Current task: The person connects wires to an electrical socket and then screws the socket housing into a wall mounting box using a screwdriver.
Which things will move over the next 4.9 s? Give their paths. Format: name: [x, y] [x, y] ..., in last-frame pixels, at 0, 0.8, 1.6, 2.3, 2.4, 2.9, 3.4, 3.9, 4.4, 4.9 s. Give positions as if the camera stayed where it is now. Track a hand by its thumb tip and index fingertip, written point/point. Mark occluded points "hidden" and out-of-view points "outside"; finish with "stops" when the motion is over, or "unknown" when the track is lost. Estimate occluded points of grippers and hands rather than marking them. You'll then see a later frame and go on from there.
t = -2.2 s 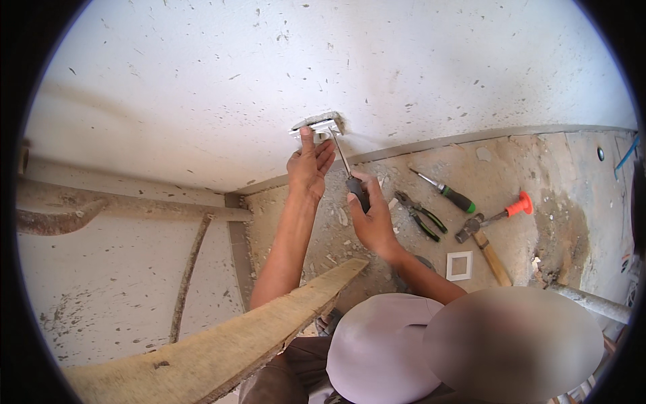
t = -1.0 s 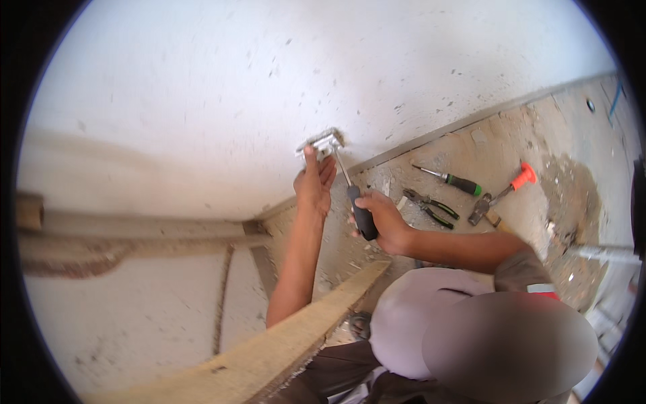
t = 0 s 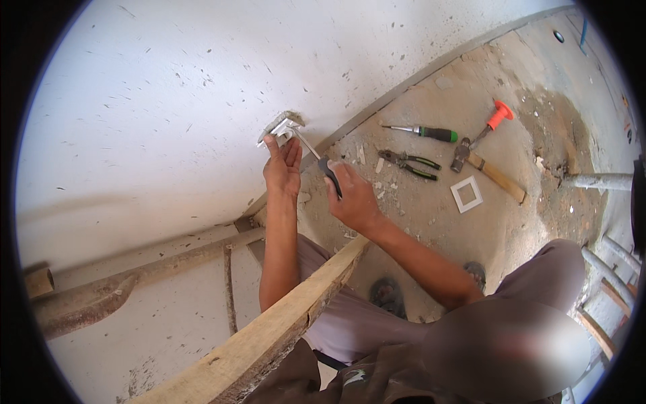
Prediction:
right hand: [329, 181]/[333, 165] [336, 175]/[333, 166] [327, 176]/[331, 163] [338, 168]/[336, 156] [338, 167]/[337, 153] [334, 170]/[335, 159] [336, 166]/[333, 159] [333, 163]/[330, 155] [332, 170]/[331, 153] [331, 169]/[334, 163]

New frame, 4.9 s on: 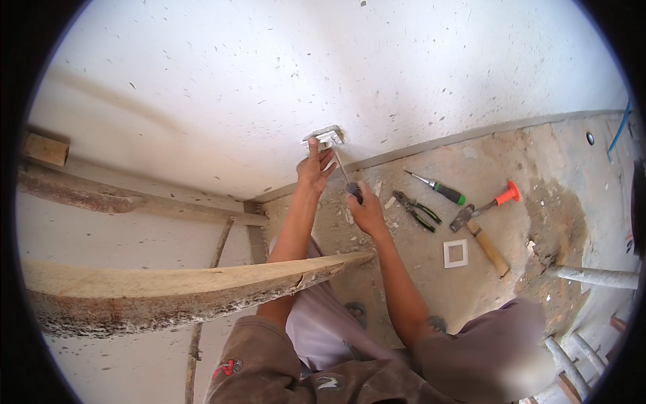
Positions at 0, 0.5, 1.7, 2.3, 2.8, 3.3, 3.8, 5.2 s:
black-handled screwdriver: [350, 185] [350, 139] [345, 138] [356, 141] [349, 137] [379, 200] [326, 195] [326, 182]
white electrical socket: [325, 139] [321, 142] [318, 148] [322, 151] [321, 152] [323, 149] stops
left hand: [311, 137]/[322, 149] [309, 141]/[322, 155] [309, 143]/[312, 155] [308, 136]/[306, 148] [304, 139]/[303, 147] [303, 135]/[303, 142] [303, 134]/[305, 143] [305, 134]/[309, 142]
right hand: [350, 189]/[353, 185] [330, 140]/[343, 147] [330, 137]/[344, 141] [345, 144]/[350, 143] [336, 138]/[344, 138] [372, 208]/[387, 190] [330, 208]/[334, 192] [330, 187]/[328, 183]

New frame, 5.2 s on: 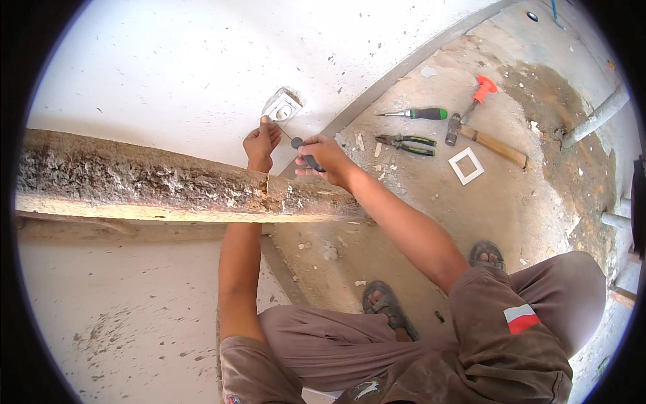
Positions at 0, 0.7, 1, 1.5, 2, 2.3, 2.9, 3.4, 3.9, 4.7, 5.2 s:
black-handled screwdriver: [298, 144] [294, 144] [301, 142] [292, 145] [285, 150] [289, 151] [293, 143] [296, 145] [321, 132] [318, 122] [311, 125]
left hand: [264, 116]/[273, 126] [288, 130]/[292, 136] [289, 126]/[294, 132] [283, 124]/[288, 130] [274, 127]/[282, 131] [277, 127]/[281, 132] [278, 123]/[283, 126] [277, 126]/[282, 126] [270, 123]/[275, 129] stops
right hand: [302, 146]/[301, 146] [301, 154]/[304, 144] [306, 148]/[311, 142] [298, 140]/[296, 140] [285, 153]/[289, 145] [286, 146]/[289, 146] [290, 139]/[291, 141] [297, 147]/[302, 144] [328, 144]/[330, 128] [323, 133]/[324, 122] [320, 135]/[319, 124]

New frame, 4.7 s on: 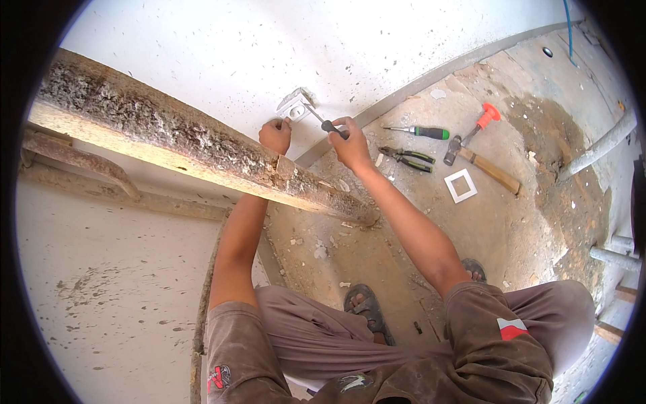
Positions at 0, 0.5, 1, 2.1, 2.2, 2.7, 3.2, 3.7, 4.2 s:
black-handled screwdriver: [327, 125] [320, 127] [319, 129] [321, 128] [322, 127] [319, 127] [322, 127] [318, 126] [389, 188]
left hand: [287, 120]/[285, 127] [285, 120]/[282, 126] [283, 118]/[280, 124] [281, 117]/[277, 124] [280, 116]/[277, 123] [280, 116]/[277, 122] [281, 115]/[278, 123] [282, 118]/[278, 124] [290, 101]/[277, 109]
right hand: [330, 135]/[333, 126] [327, 137]/[328, 127] [324, 135]/[327, 129] [327, 127]/[325, 128] [326, 129]/[328, 125] [323, 128]/[324, 124] [325, 128]/[325, 124] [320, 130]/[321, 126] [392, 194]/[388, 184]

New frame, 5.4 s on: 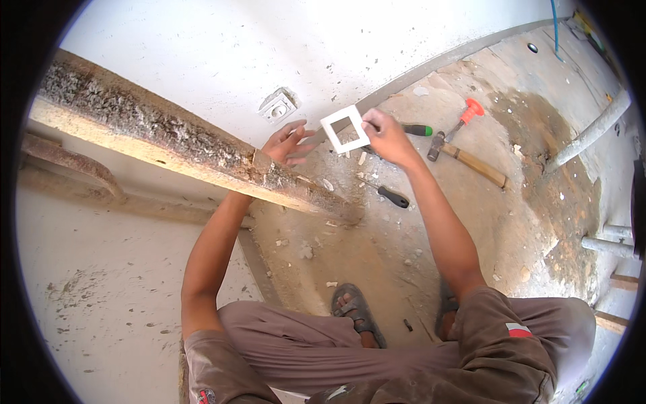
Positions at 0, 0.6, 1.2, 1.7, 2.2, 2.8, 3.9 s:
white square socket cover frame: [345, 129] [273, 161] [276, 154] [299, 157] [335, 147] [312, 135] [311, 131]
left hand: [304, 134]/[306, 131] [255, 161]/[252, 161] [258, 150]/[258, 150] [264, 151]/[262, 149] [253, 123]/[254, 111] [285, 139]/[284, 135] [292, 130]/[293, 125]
right hand: [362, 125]/[361, 125] [320, 127]/[311, 117] [304, 135]/[303, 135] [314, 155]/[314, 152] [350, 151]/[351, 149] [331, 137]/[327, 134] [325, 112]/[324, 115]

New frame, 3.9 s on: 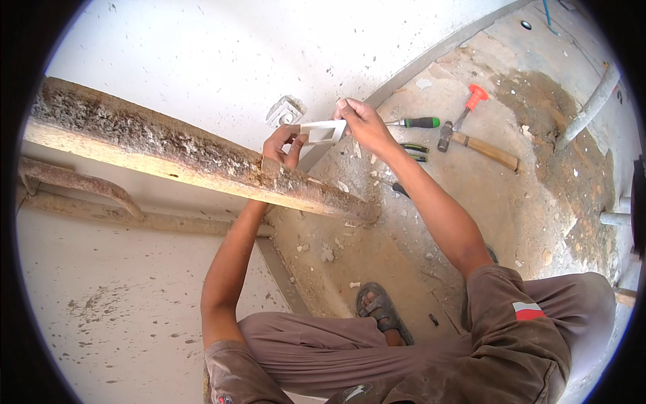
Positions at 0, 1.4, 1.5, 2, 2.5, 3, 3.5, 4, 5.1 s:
white square socket cover frame: [321, 133] [325, 118] [323, 124] [298, 128] [285, 115] stops
left hand: [303, 135]/[304, 129] [302, 127]/[298, 118] [301, 132]/[298, 124] [284, 138]/[287, 139] [272, 127]/[274, 131] [270, 129]/[272, 132] [271, 127]/[270, 131] [273, 128]/[268, 135] [271, 123]/[269, 133]
right hand: [333, 114]/[333, 117] [351, 119]/[339, 106] [351, 127]/[339, 115] [313, 123]/[314, 117] [295, 110]/[299, 111] [294, 109]/[298, 111] [292, 109]/[298, 110] [298, 115]/[307, 114] [289, 109]/[297, 109]

